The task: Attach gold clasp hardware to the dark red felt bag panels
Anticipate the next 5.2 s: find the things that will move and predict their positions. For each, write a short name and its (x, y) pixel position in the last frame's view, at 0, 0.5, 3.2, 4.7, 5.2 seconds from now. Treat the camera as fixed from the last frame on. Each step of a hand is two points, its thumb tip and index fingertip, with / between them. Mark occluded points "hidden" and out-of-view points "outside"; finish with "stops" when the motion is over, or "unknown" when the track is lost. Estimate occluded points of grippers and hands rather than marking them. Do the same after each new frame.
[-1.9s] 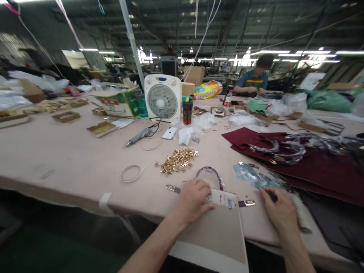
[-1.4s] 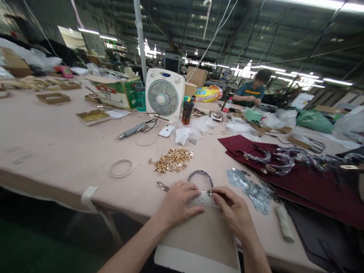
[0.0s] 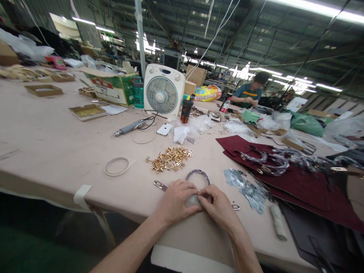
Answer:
beige bag panel with purple handle: (195, 231) (207, 218) (195, 235) stops
small silver backing plate: hidden hidden (226, 205) (185, 195) (178, 195)
left hand: (203, 208)/(203, 194) (199, 204)/(201, 189) (172, 191)/(179, 183) (182, 198)/(183, 196) (183, 206)/(184, 188)
right hand: (202, 197)/(200, 197) (244, 190)/(237, 189) (226, 211)/(222, 204) (191, 195)/(186, 196) (185, 194)/(180, 193)

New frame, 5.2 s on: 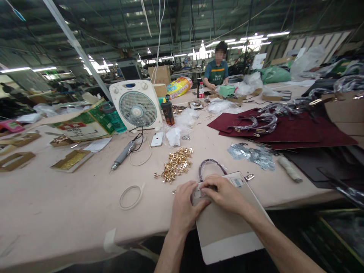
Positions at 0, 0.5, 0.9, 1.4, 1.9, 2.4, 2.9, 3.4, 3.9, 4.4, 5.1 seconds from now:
beige bag panel with purple handle: (229, 218) (232, 218) (232, 218) (232, 217) (234, 212) (229, 214) stops
cream cylindrical pressing tool: (289, 169) (289, 169) (289, 169) (289, 169) (293, 167) (287, 166) (256, 171) (255, 181) (250, 181) (241, 170) (237, 168)
left hand: (207, 200)/(200, 185) (206, 199)/(201, 185) (204, 199)/(201, 185) (203, 198)/(200, 184) (217, 200)/(220, 186) (246, 199)/(244, 186) (244, 195)/(241, 186) (244, 194)/(241, 185) (243, 193)/(240, 187) (245, 192)/(235, 174) (249, 193)/(233, 175)
right hand: (204, 189)/(199, 192) (200, 189)/(196, 191) (200, 189)/(196, 190) (206, 189)/(203, 183) (286, 164)/(291, 159) (289, 162)/(287, 159) (257, 160)/(255, 159) (263, 170)/(258, 174) (250, 171)/(248, 181) (234, 159)/(237, 171) (229, 150)/(231, 160)

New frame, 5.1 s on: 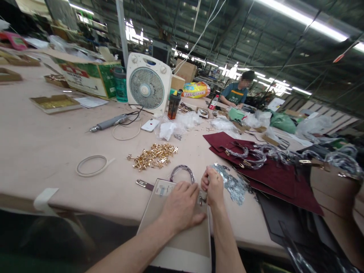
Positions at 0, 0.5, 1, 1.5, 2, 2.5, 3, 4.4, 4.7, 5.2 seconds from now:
beige bag panel with purple handle: (177, 225) (178, 226) (178, 225) (178, 227) (169, 227) (172, 225) (174, 223) (173, 225) (172, 224) (172, 228)
cream cylindrical pressing tool: (208, 187) (218, 197) (222, 195) (212, 201) (196, 194) (191, 201) (186, 199) (187, 181) (184, 184) (183, 191)
left hand: (207, 216)/(201, 192) (207, 216)/(202, 192) (206, 216)/(202, 191) (193, 212)/(197, 188) (182, 201)/(185, 195) (180, 198)/(184, 195) (180, 197)/(183, 195) (181, 195)/(187, 189) (181, 196)/(188, 193) (186, 208)/(187, 193)
right hand: (208, 166)/(207, 177) (233, 179)/(224, 187) (238, 185)/(227, 196) (222, 184)/(214, 194) (214, 179)/(206, 190) (211, 193)/(199, 203) (199, 191)/(190, 199) (195, 160)/(191, 170) (188, 171)/(185, 186) (191, 171)/(188, 187)

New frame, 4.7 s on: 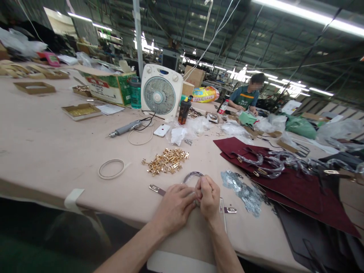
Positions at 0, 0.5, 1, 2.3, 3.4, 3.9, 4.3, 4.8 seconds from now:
cream cylindrical pressing tool: (202, 193) (201, 198) (201, 200) hidden (197, 193) (202, 196) (205, 196) (209, 196)
left hand: (196, 204)/(202, 200) (201, 216)/(202, 200) (201, 214)/(201, 200) (197, 209)/(200, 198) (203, 215)/(198, 198) stops
right hand: (203, 178)/(200, 193) (206, 179)/(204, 194) (204, 180)/(203, 198) (194, 195)/(192, 209) (201, 172)/(198, 186) (208, 179)/(206, 194) (209, 182)/(207, 199) (214, 187)/(208, 203)

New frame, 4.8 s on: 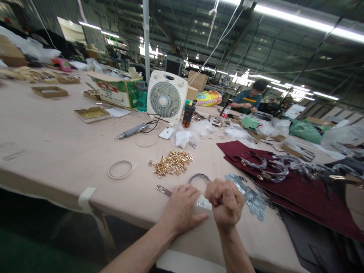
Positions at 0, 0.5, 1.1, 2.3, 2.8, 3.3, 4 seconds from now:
beige bag panel with purple handle: (195, 233) (196, 234) (201, 239) (202, 238) (201, 238) (203, 237) (200, 234)
cream cylindrical pressing tool: (216, 196) (210, 200) (194, 188) (189, 190) (193, 198) (189, 199) (183, 201)
left hand: (207, 215)/(204, 199) (190, 208)/(191, 183) (181, 200)/(184, 188) (179, 203)/(188, 192) (188, 216)/(191, 195) (187, 205)/(190, 208) (188, 217)/(188, 198)
right hand: (221, 187)/(215, 202) (220, 186)/(213, 196) (202, 166)/(197, 176) (191, 170)/(187, 180) (200, 183)/(194, 193) (176, 199)/(176, 213) (189, 180)/(188, 196)

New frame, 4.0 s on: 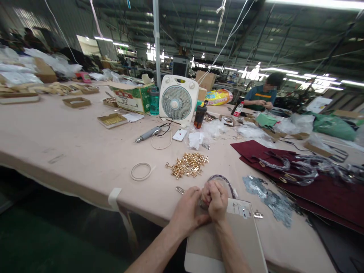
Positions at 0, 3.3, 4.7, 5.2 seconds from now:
beige bag panel with purple handle: (224, 235) hidden (228, 244) (228, 244)
cream cylindrical pressing tool: (206, 202) hidden (313, 232) (313, 232)
left hand: (209, 218)/(208, 199) (132, 199)/(134, 207) (205, 221)/(206, 227) (203, 218)/(205, 224)

